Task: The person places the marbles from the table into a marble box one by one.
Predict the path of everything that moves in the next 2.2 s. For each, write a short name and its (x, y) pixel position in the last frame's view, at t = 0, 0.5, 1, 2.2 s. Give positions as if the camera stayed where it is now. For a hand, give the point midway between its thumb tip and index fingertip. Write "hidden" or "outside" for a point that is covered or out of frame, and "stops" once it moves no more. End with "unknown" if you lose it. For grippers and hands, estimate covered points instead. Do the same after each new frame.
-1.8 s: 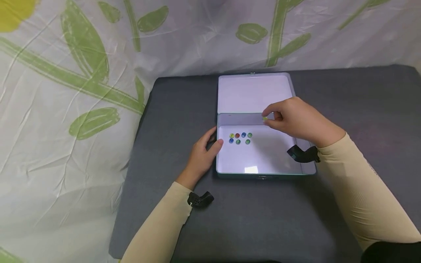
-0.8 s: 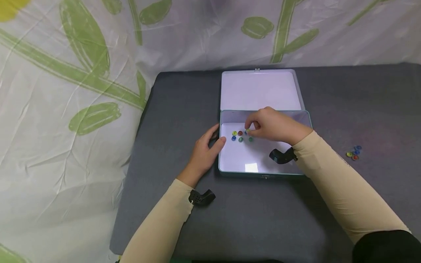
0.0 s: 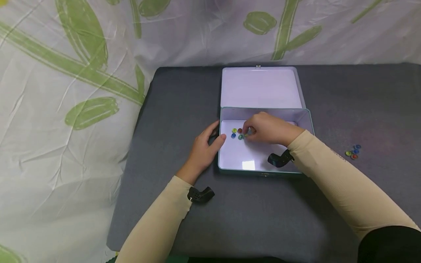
right hand: (242, 137) (242, 137) (242, 137) (256, 125)

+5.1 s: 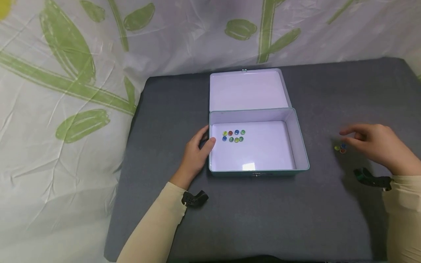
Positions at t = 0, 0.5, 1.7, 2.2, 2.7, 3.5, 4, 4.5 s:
blue glass marble: hidden (343, 141) (339, 130) (326, 125) (312, 122) (288, 116) (266, 114) (250, 114)
right hand: (335, 136) (341, 139) (332, 131) (319, 126) (306, 124) (282, 118) (263, 117) (246, 117)

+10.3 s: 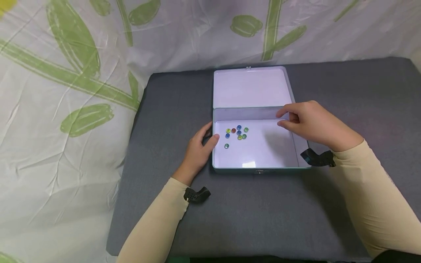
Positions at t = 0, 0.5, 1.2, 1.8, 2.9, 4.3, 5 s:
blue glass marble: hidden hidden hidden hidden (341, 139) (292, 109) (258, 114)
right hand: (274, 122) (292, 124) (321, 132) (337, 140) (334, 139) (287, 112) (254, 118)

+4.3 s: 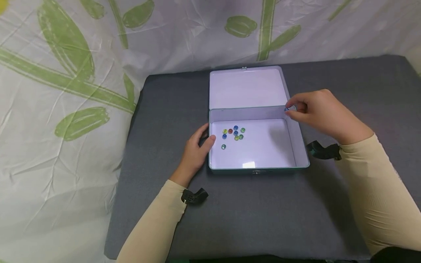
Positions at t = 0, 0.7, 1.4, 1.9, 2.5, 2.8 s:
blue glass marble: (287, 109) (254, 115) (238, 123) (239, 129) stops
right hand: (283, 112) (250, 118) (235, 126) (236, 131) stops

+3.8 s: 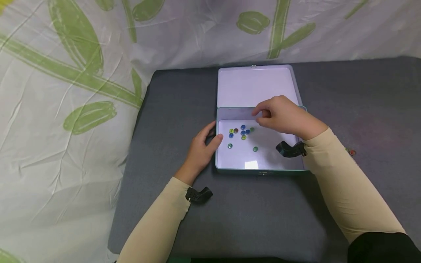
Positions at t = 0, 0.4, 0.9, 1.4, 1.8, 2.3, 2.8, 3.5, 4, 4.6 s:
red glass marble: (353, 153) (353, 153) (353, 153) (353, 153) (353, 153) (353, 153) (355, 152) (338, 133) (305, 122) (260, 120)
right hand: (252, 118) (268, 117) (297, 118) (324, 127) (338, 140) (348, 149) (345, 152) (329, 135) (297, 126) (256, 123)

